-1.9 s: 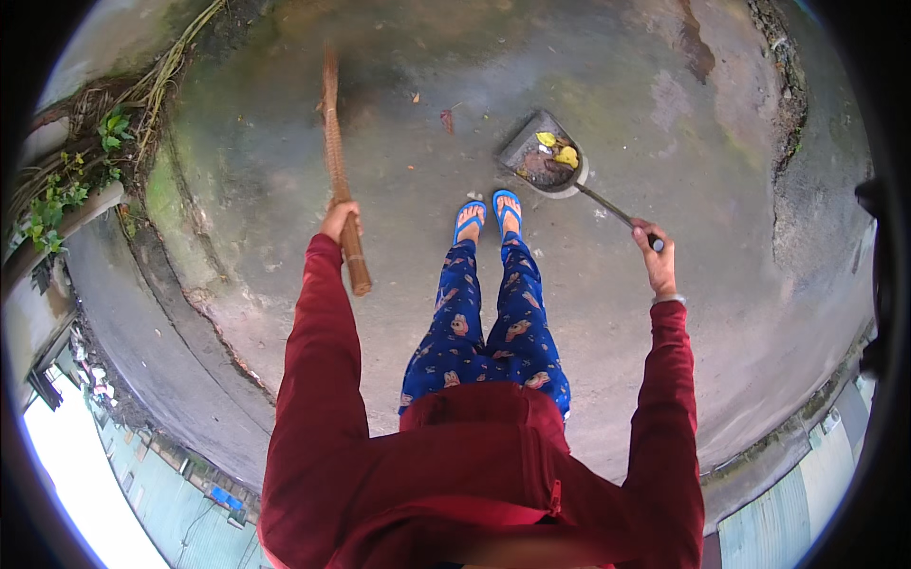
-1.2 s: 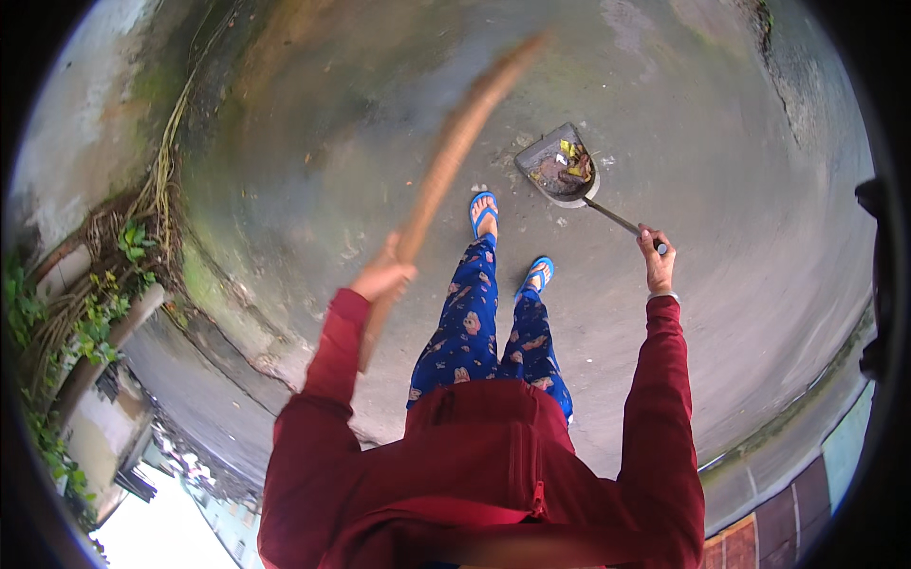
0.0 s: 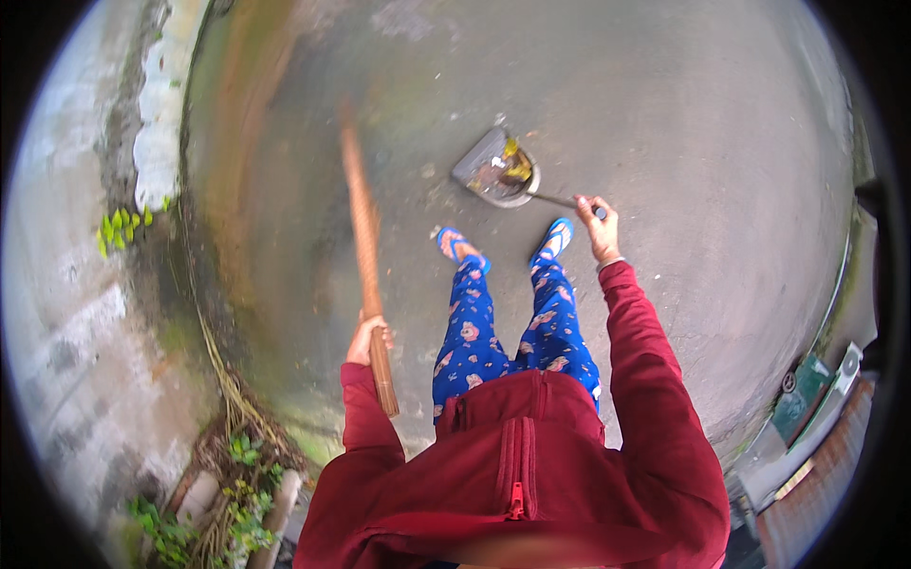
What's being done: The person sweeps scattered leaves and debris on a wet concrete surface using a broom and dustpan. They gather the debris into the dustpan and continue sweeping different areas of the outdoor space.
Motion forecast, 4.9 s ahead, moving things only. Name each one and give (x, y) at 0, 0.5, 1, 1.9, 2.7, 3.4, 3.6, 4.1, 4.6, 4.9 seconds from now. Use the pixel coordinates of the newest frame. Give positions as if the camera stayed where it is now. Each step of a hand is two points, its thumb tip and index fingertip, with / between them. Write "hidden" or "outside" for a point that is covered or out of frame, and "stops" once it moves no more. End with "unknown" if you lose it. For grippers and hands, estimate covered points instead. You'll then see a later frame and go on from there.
straw hand broom: (364, 242) (358, 285) (374, 142) outside hidden hidden hidden hidden hidden hidden
gray long-handled dustpan: (500, 169) (608, 171) (689, 195) (750, 147) (807, 119) (825, 105) (830, 106) hidden hidden hidden
left hand: (385, 321)/(380, 313) (352, 294)/(354, 294) (405, 169)/(402, 167) outside unknown
right hand: (582, 202)/(582, 212) (675, 234)/(668, 243) (722, 237)/(713, 237) (785, 205)/(772, 206) (824, 152)/(818, 152) (851, 154)/(844, 154) (854, 152)/(847, 152) unknown

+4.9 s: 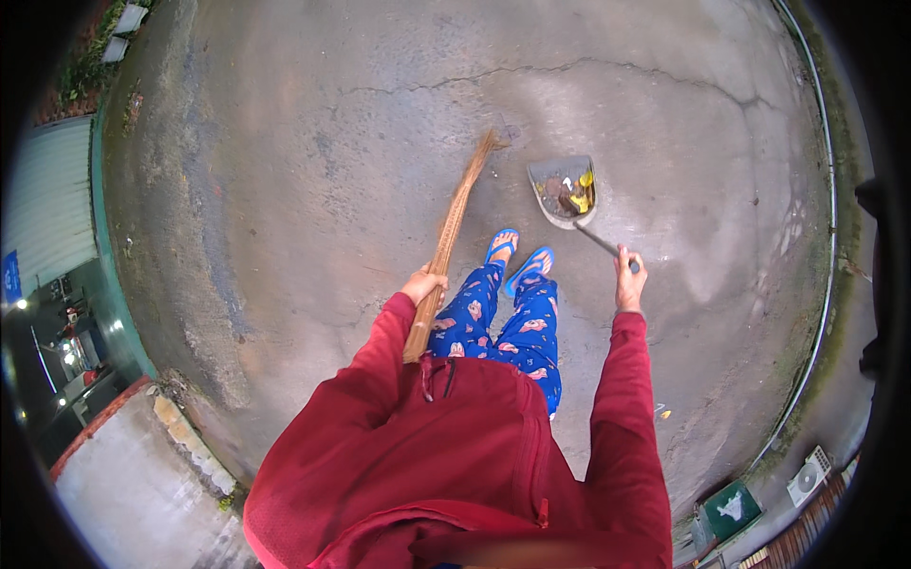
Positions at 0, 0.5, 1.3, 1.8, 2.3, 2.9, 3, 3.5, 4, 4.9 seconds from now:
straw hand broom: (451, 228) (449, 170) (385, 235) (335, 95) outside outside outside outside outside outside
gray long-handled dustpan: (565, 192) (549, 161) (577, 135) (601, 126) outside outside outside outside outside outside
left hand: (446, 286)/(443, 266) (464, 217)/(444, 195) (393, 275)/(396, 281) (319, 95)/(323, 94) (289, 4)/outside outside outside outside outside unknown
right hand: (625, 250)/(621, 258) (614, 195)/(616, 206) (649, 184)/(644, 187) (650, 121)/(648, 137) outside outside outside outside outside unknown

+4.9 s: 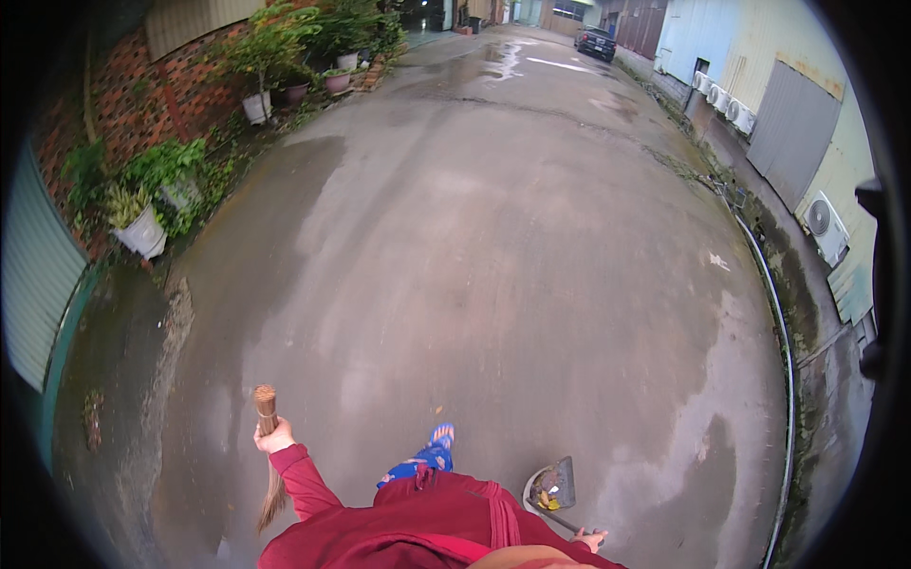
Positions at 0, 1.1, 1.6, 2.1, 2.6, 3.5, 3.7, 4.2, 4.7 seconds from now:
straw hand broom: (270, 441) (379, 220) (427, 137) (411, 133) (440, 92) (460, 71) (471, 68) (479, 83) (488, 82)
gray long-handled dustpan: (551, 488) (560, 306) (559, 229) (547, 189) (534, 153) (525, 111) (525, 106) (527, 93) (525, 86)
left hand: (253, 423)/(252, 416) (369, 207)/(371, 205) (409, 134)/(415, 132) (403, 130)/(405, 128) (432, 89)/(434, 89) (460, 71)/(462, 75) (471, 69)/(473, 71) (485, 85)/(482, 87) (493, 79)/(487, 84)
right hand: (605, 528)/(601, 531) (627, 320)/(617, 329) (608, 226)/(604, 237) (591, 184)/(587, 192) (567, 150)/(565, 157) (551, 105)/(551, 111) (550, 100)/(550, 106) (551, 83)/(552, 88) (549, 74)/(550, 78)

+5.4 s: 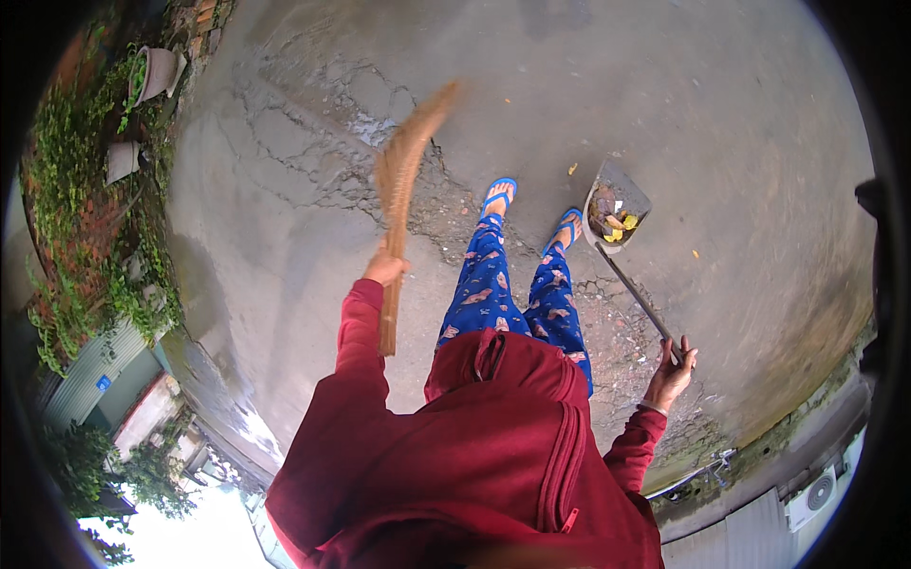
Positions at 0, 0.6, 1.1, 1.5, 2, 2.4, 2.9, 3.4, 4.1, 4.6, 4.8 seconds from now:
straw hand broom: (397, 206) (521, 237) (544, 207) (541, 201) (566, 201) (485, 195) (462, 184) (434, 132) (339, 28) outside outside
gray long-handled dustpan: (615, 208) (638, 210) (637, 196) (643, 199) (659, 207) (647, 198) (588, 130) (567, 93) outside outside outside
left hand: (402, 262)/(390, 237) (491, 310)/(490, 268) (539, 278)/(531, 265) (501, 277)/(490, 243) (535, 242)/(538, 203) (474, 283)/(458, 253) (456, 235)/(446, 211) (445, 180)/(428, 161) (365, 57)/(368, 61) (424, 3)/(401, 6) outside
right hand: (698, 351)/(687, 348) (683, 277)/(686, 283) (683, 270)/(688, 276) (689, 272)/(690, 280) (684, 276)/(679, 282) (678, 261)/(676, 269) (660, 186)/(660, 194) (643, 139)/(645, 149) (611, 6)/(615, 16) outside outside

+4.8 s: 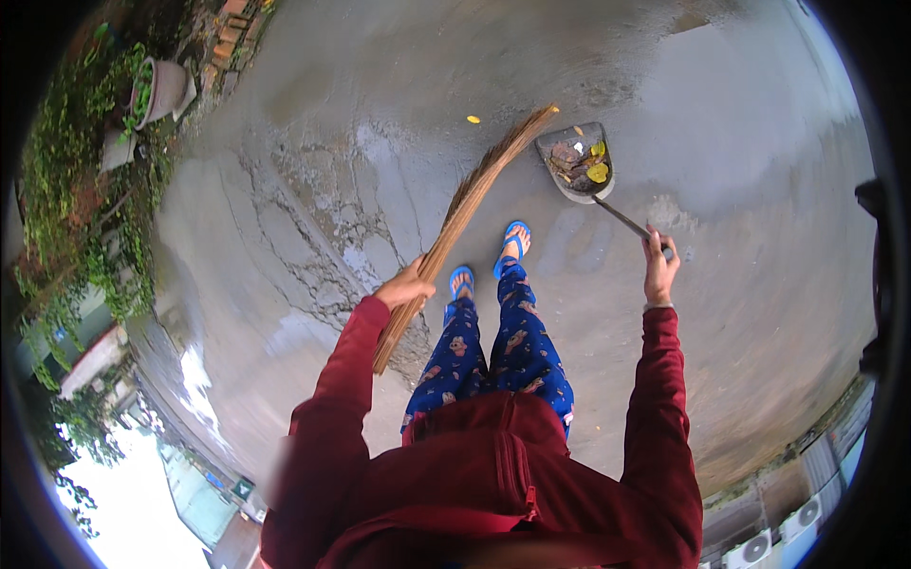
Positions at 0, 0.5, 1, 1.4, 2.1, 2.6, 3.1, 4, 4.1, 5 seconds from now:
straw hand broom: (455, 225) (484, 185) (380, 184) (495, 225) (332, 139) (412, 48) (471, 131) outside outside outside
gray long-handled dustpan: (578, 164) (585, 155) (581, 152) (575, 164) (587, 114) (591, 111) (599, 109) outside outside outside
left hand: (432, 293)/(433, 260) (465, 250)/(456, 208) (372, 243)/(373, 232) (467, 278)/(472, 241) (325, 200)/(321, 199) (408, 88)/(405, 90) (395, 190)/(411, 157) (298, 11)/(295, 16) (304, 2)/(300, 7) outside
right hand: (656, 235)/(649, 242) (651, 200)/(648, 210) (649, 230)/(647, 240) (646, 230)/(645, 237) (678, 206)/(674, 217) (664, 196)/(662, 206) (642, 195)/(641, 207) outside outside outside

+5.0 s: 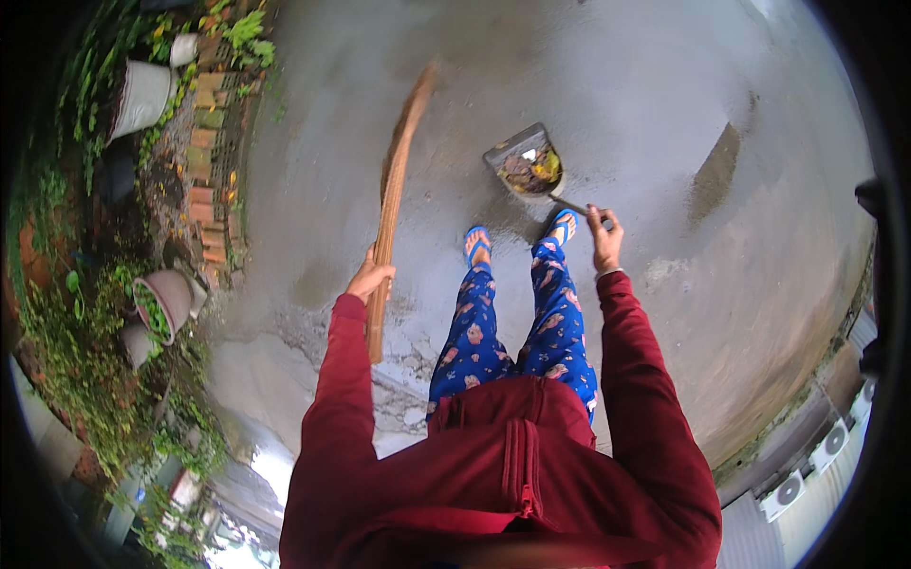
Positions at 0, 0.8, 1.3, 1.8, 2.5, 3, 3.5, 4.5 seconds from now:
straw hand broom: (391, 206) (421, 205) (505, 17) outside hidden hidden hidden hidden
gray long-handled dustpan: (527, 164) (648, 146) (730, 143) (768, 152) (805, 97) (828, 95) hidden hidden
left hand: (396, 278)/(383, 249) (420, 258)/(415, 266) outside/(507, 4) outside unknown
right hand: (591, 211)/(588, 217) (689, 230)/(683, 237) (745, 205)/(740, 207) (787, 210)/(782, 208) (827, 159)/(823, 157) (845, 139)/(841, 138) (831, 130)/(833, 144) unknown

